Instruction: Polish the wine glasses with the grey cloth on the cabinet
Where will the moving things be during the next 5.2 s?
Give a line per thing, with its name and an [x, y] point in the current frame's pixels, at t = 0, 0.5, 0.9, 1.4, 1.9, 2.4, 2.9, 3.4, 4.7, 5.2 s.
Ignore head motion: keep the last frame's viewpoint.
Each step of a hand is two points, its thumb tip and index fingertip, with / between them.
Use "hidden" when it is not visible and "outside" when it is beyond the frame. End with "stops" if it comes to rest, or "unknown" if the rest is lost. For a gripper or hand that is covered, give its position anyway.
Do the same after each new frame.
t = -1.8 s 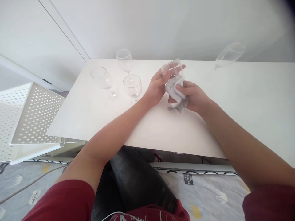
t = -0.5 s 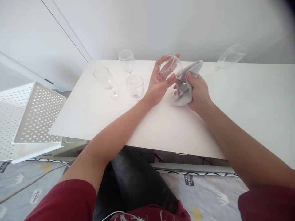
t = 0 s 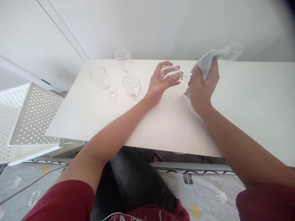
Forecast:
grey cloth: [204, 66] [198, 66] [189, 92] [199, 71] [200, 69] [202, 67] [199, 73] [171, 93] hidden [192, 78]
clear wine glass: [173, 74] [169, 74] [170, 78] [171, 77] [168, 74] [173, 76] [176, 77] [168, 72] hidden [211, 57]
clear wine glass: [231, 53] [231, 53] [231, 53] [231, 53] [231, 53] [231, 53] [231, 53] [231, 53] [231, 53] [232, 59]
left hand: [175, 72]/[176, 64] [175, 76]/[171, 67] [180, 88]/[175, 73] [170, 74]/[175, 66] [162, 65]/[166, 58] [173, 65]/[182, 70] [160, 68]/[175, 69] [177, 71]/[170, 62] [154, 72]/[152, 74] [152, 70]/[150, 74]
right hand: [193, 66]/[197, 68] [189, 70]/[193, 74] [183, 78]/[183, 81] [190, 70]/[193, 79] unknown

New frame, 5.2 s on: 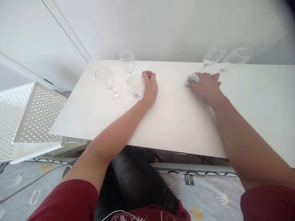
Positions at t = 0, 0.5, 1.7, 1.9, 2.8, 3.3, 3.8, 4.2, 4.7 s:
grey cloth: [193, 79] [193, 79] [192, 79] [193, 79] [179, 88] [176, 83] [175, 87] [172, 83] [175, 83]
clear wine glass: [212, 60] [217, 58] [219, 57] stops
clear wine glass: [128, 64] [128, 64] [127, 62] [129, 62] [169, 68] [168, 68] [172, 67] [169, 69] [172, 69]
round clear wine glass: [136, 88] [136, 88] [130, 87] stops
left hand: [155, 72]/[152, 75] [138, 71]/[139, 74] [134, 70]/[127, 71] [136, 70]/[130, 69] [164, 63]/[168, 61] [161, 65]/[165, 63] [173, 65]/[175, 63] [169, 64]/[170, 61] [166, 65]/[171, 63]
right hand: [190, 84]/[193, 80] [188, 82]/[196, 82] [194, 84]/[194, 80] [194, 84]/[193, 80] [181, 77]/[183, 80] [179, 76]/[175, 76] [171, 82]/[170, 69] [166, 86]/[165, 70] [172, 83]/[168, 70]

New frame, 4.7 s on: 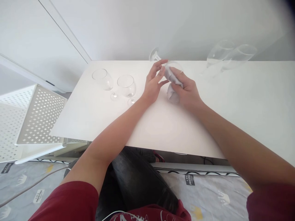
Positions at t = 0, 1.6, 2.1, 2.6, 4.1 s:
grey cloth: [173, 83] [176, 88] [175, 88] [178, 86] [173, 91]
left hand: [164, 65]/[168, 63] [169, 71]/[171, 62] [169, 74]/[168, 64] unknown
right hand: [169, 84]/[166, 70] [172, 85]/[167, 76] stops

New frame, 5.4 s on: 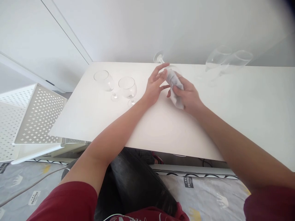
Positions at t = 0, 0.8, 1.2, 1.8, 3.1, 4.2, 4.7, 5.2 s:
grey cloth: [175, 88] [193, 83] [186, 69] [186, 73] [177, 75] [182, 72] [186, 73] [182, 79]
clear wine glass: [169, 74] [181, 80] [180, 78] [180, 79] [175, 78] [177, 77] [179, 78] [176, 77]
left hand: [168, 70]/[170, 66] [175, 73]/[179, 86] [178, 80]/[181, 84] [174, 75]/[180, 82] [172, 77]/[172, 80] [177, 76]/[179, 82] [174, 74]/[181, 82] [169, 71]/[179, 83]
right hand: [172, 86]/[170, 78] [194, 72]/[190, 75] [184, 81]/[175, 75] [181, 85]/[175, 79] [178, 85]/[175, 69] [184, 83]/[178, 71] [186, 83]/[180, 73] [182, 89]/[176, 78]

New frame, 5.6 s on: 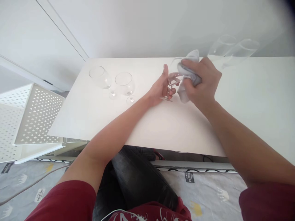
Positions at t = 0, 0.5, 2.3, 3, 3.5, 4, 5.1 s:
grey cloth: [189, 73] [179, 76] [167, 86] [172, 80] [171, 90] [174, 86] [175, 82]
clear wine glass: [177, 72] [174, 73] [169, 69] [167, 65] [168, 69] [171, 70] [170, 68]
left hand: [167, 64]/[178, 80] [168, 65]/[178, 78] [157, 59]/[172, 68] [154, 59]/[171, 61] [165, 62]/[174, 60] [167, 63]/[174, 59] [164, 62]/[173, 56]
right hand: [183, 83]/[175, 73] [183, 83]/[174, 76] [168, 90]/[162, 88] [168, 81]/[174, 84] [166, 87]/[172, 83] [165, 86]/[177, 83] [166, 85]/[176, 82]

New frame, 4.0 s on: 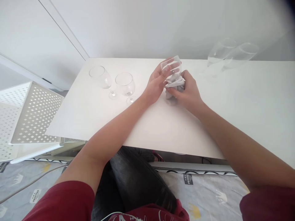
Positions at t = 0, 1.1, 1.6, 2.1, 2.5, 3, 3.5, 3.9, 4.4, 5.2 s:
grey cloth: [175, 87] [176, 83] [174, 96] [174, 93] [179, 84] [186, 79] [181, 89] [168, 98] [195, 117] [207, 119]
clear wine glass: [172, 70] [171, 68] [170, 70] [169, 68] [165, 64] [169, 66] [165, 67] [171, 70] [205, 68] [239, 66]
left hand: [168, 63]/[175, 59] [165, 61]/[175, 55] [163, 60]/[176, 60] [161, 61]/[173, 59] [153, 65]/[160, 50] [146, 78]/[157, 67] [164, 64]/[168, 51] [175, 67]/[174, 58] [165, 63]/[171, 66] [166, 63]/[172, 75]
right hand: [166, 86]/[178, 83] [166, 85]/[177, 83] [168, 86]/[171, 91] [171, 80]/[173, 86] [194, 68]/[192, 71] [191, 68]/[191, 71] [175, 87]/[172, 90] [167, 98]/[156, 94] [181, 95]/[179, 94] [191, 97]/[192, 90]

